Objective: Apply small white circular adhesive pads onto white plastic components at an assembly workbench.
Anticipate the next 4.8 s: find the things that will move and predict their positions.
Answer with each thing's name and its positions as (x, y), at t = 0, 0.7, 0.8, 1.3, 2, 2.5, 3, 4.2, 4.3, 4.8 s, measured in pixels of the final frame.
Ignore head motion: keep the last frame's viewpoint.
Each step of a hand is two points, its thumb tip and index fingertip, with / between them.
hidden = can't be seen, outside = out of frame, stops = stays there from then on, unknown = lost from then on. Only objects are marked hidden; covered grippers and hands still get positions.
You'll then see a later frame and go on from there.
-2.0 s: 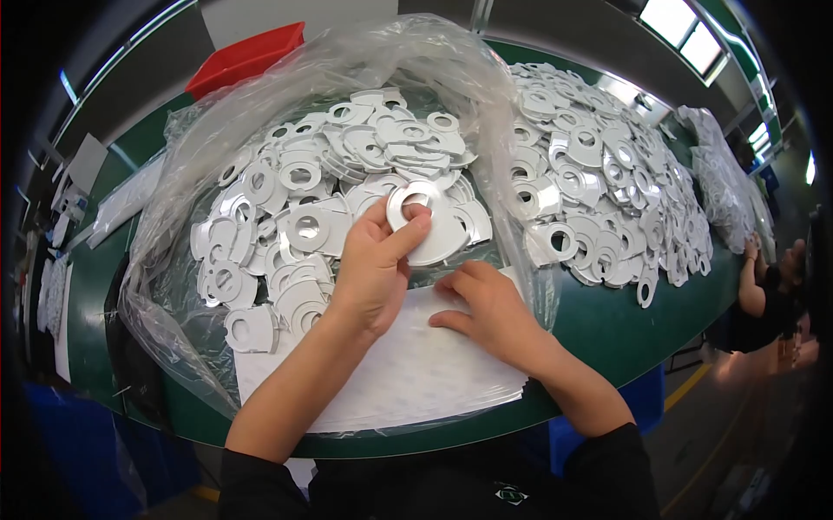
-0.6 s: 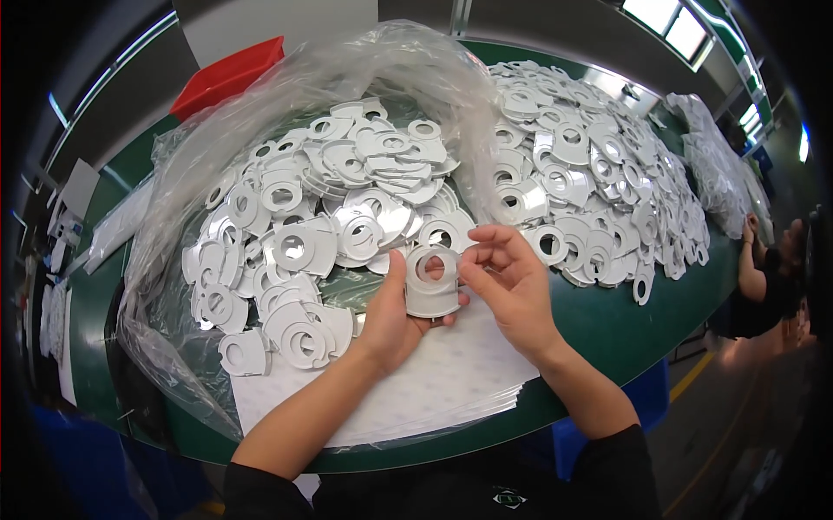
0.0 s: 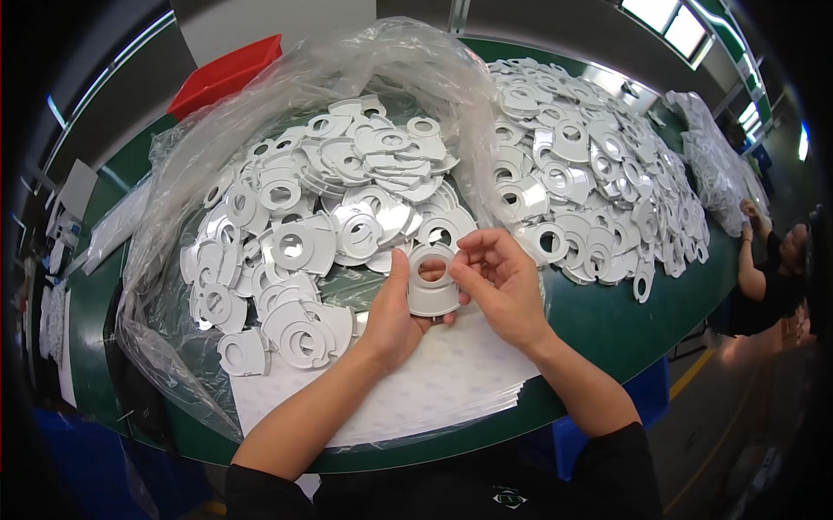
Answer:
white plastic component with round hole: (432, 282) (431, 282) (431, 282) (431, 280) (429, 283) (433, 287) (446, 302) hidden hidden hidden
white plastic component with round hole: (302, 248) (302, 248) (302, 248) (302, 248) (302, 248) (302, 248) (302, 248) (302, 248) (308, 242) (303, 228)
white adhesive ring: (433, 265) (432, 265) (432, 265) (431, 265) (426, 268) (431, 271) (448, 287) hidden hidden hidden
left hand: (391, 248)/(450, 264) (390, 247)/(447, 264) (389, 248)/(447, 264) (389, 246)/(443, 263) (429, 274)/(438, 264) (437, 278)/(445, 251) (409, 257)/(450, 249) (324, 256)/(317, 209) (298, 266)/(285, 232) (286, 253)/(290, 229)

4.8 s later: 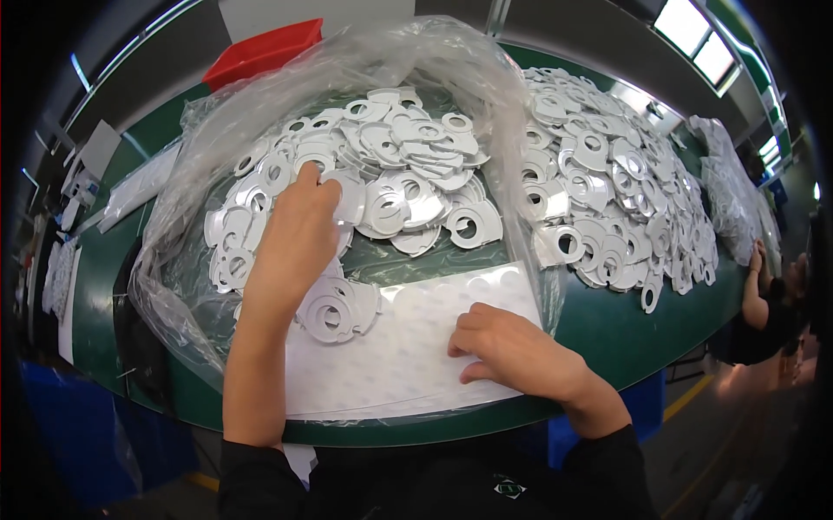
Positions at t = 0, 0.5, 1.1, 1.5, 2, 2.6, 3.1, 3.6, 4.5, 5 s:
white plastic component with round hole: (338, 201) (453, 267) (462, 247) (461, 266) (463, 270) (464, 270) (464, 269) (463, 272) (476, 285) (471, 290)
white adhesive ring: hidden hidden hidden hidden (464, 253) (464, 254) (460, 255) (460, 257) (476, 272) (474, 276)
left hand: (318, 224)/(326, 202) (451, 243)/(435, 252) (408, 204)/(461, 229) (426, 231)/(475, 249) (428, 232)/(481, 254) (428, 231)/(481, 256) (459, 245)/(480, 258) (469, 264)/(479, 252) (440, 232)/(489, 260) (443, 232)/(491, 263)
right hand: (469, 377)/(463, 354) (469, 381)/(476, 366) (468, 377)/(473, 363) (548, 275)/(553, 283) (484, 256)/(482, 258) (483, 257)/(483, 260) (481, 260)/(481, 261) (488, 257)/(484, 250) (472, 285)/(505, 272) (484, 261)/(501, 272)

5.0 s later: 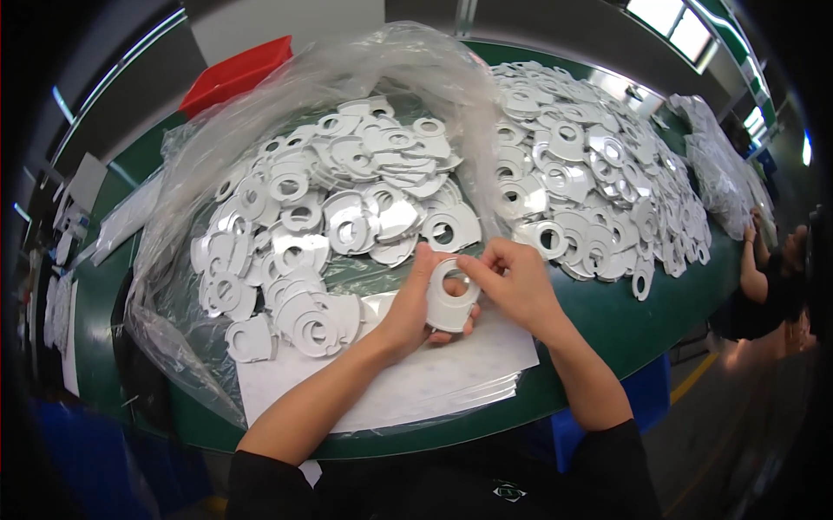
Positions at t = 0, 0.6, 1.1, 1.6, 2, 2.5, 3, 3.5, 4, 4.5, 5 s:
white plastic component with round hole: (316, 328) (315, 287) (315, 255) (418, 265) (433, 285) (432, 280) (431, 281) (429, 282) (428, 282) (426, 284) (434, 289)
white adhesive ring: hidden hidden hidden hidden (424, 384) (432, 265) (430, 265) (428, 266) (426, 266) (424, 269) (434, 275)
left hand: (417, 239)/(471, 265) (328, 356)/(356, 287) (308, 263)/(303, 237) (405, 248)/(418, 248) (399, 247)/(447, 250) (394, 250)/(454, 258) (395, 253)/(447, 263) (394, 255)/(445, 263) (431, 268)/(447, 266) (431, 272)/(440, 267) (440, 282)/(453, 274)
right hand: (463, 264)/(482, 274) (605, 181)/(600, 166) (429, 385)/(413, 362) (430, 385)/(423, 372) (453, 386)/(449, 379) (455, 261)/(464, 251) (453, 261)/(463, 254) (453, 261)/(461, 256) (450, 266)/(458, 260) (458, 277)/(456, 261) (458, 265)/(457, 261)

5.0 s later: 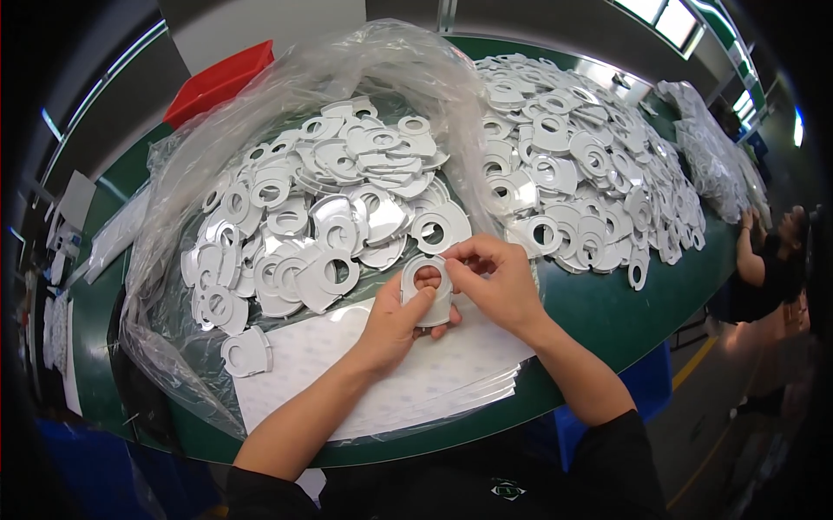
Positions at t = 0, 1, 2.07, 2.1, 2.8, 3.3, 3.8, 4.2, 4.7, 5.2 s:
white plastic component with round hole: (328, 279) (328, 279) hidden hidden (405, 258) (408, 266) stops
white adhesive ring: hidden hidden hidden hidden hidden (421, 334) (416, 258) (415, 259) stops
left hand: (431, 284)/(445, 275) (377, 251)/(451, 286) (338, 270)/(333, 257) (340, 268)/(337, 256) (391, 245)/(407, 246) (367, 238)/(421, 243) (377, 241)/(438, 256) (377, 240)/(436, 257) (376, 240)/(433, 258) (372, 240)/(427, 255)
right hand: (449, 265)/(448, 261) (457, 282)/(473, 280) (423, 357)/(417, 327) (420, 365)/(413, 333) (425, 374)/(422, 351) (446, 326)/(463, 317) (442, 260)/(449, 252) (441, 260)/(448, 255) (438, 261)/(446, 256) (444, 274)/(439, 257)

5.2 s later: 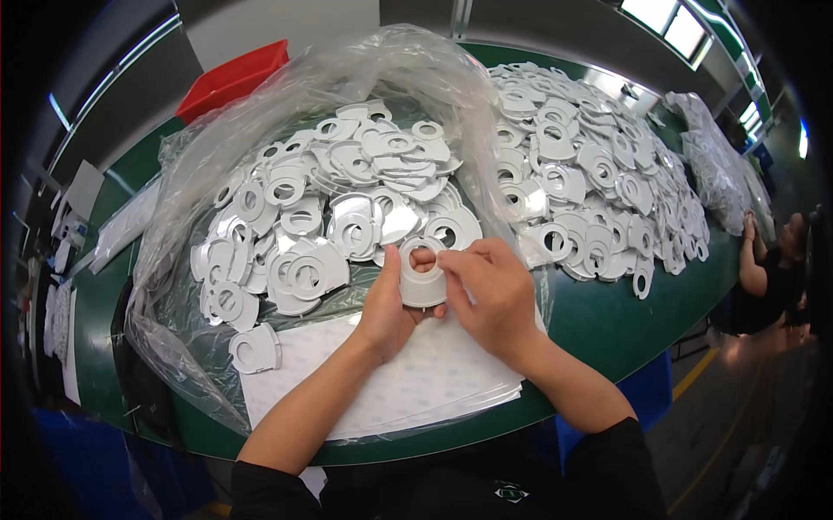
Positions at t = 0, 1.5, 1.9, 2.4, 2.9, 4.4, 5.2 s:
white plastic component with round hole: (422, 274) (435, 290) (432, 283) hidden hidden hidden hidden
white plastic component with round hole: (316, 272) (316, 272) (316, 272) (324, 268) (388, 247) (404, 259) (418, 273)
white adhesive ring: (422, 259) (438, 276) (436, 269) hidden hidden hidden hidden
left hand: (385, 242)/(438, 259) (388, 243)/(453, 281) (390, 236)/(453, 272) (319, 301)/(313, 254) (390, 276)/(382, 212) (362, 235)/(412, 235) (375, 237)/(440, 260)
right hand: (455, 277)/(451, 260) (445, 288)/(479, 278) (456, 264)/(462, 267) (553, 197)/(553, 178) (421, 353)/(417, 329) (442, 347)/(440, 330) (441, 263)/(441, 265)

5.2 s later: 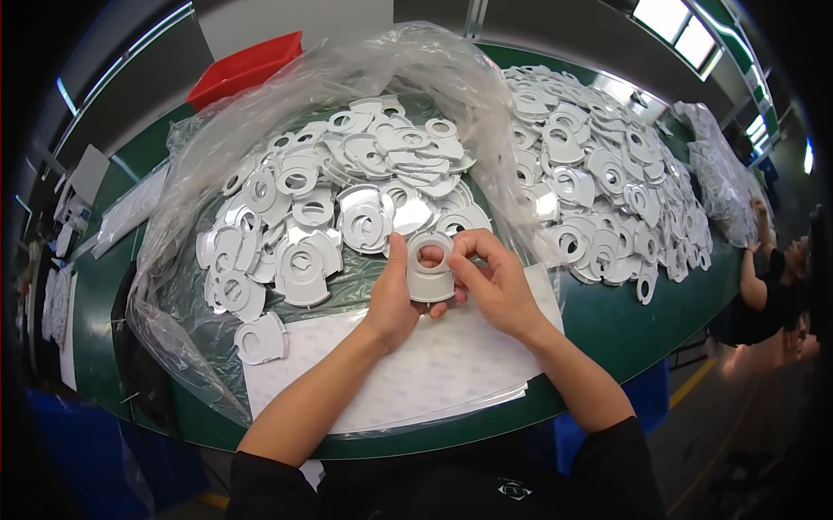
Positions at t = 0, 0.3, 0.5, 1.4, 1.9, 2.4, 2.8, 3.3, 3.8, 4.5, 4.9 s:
white plastic component with round hole: (429, 268) (430, 268) (430, 268) (430, 269) (438, 274) (452, 287) (441, 280) hidden hidden hidden hidden
white plastic component with round hole: (303, 274) (303, 274) (303, 274) (303, 274) (303, 274) (303, 274) (303, 274) (303, 274) (341, 269) (413, 259) (412, 253)
white adhesive ring: (431, 252) (429, 253) (430, 253) (429, 255) (438, 260) (454, 274) (445, 265) hidden hidden hidden hidden
right hand: (453, 260)/(452, 262) (451, 262)/(453, 264) (451, 261)/(454, 262) (449, 267)/(454, 262) (461, 255)/(458, 255) (445, 277)/(487, 274) (465, 267)/(483, 273) (601, 189)/(585, 186) (454, 322)/(443, 307) (432, 370)/(419, 346) (444, 346)/(446, 332)

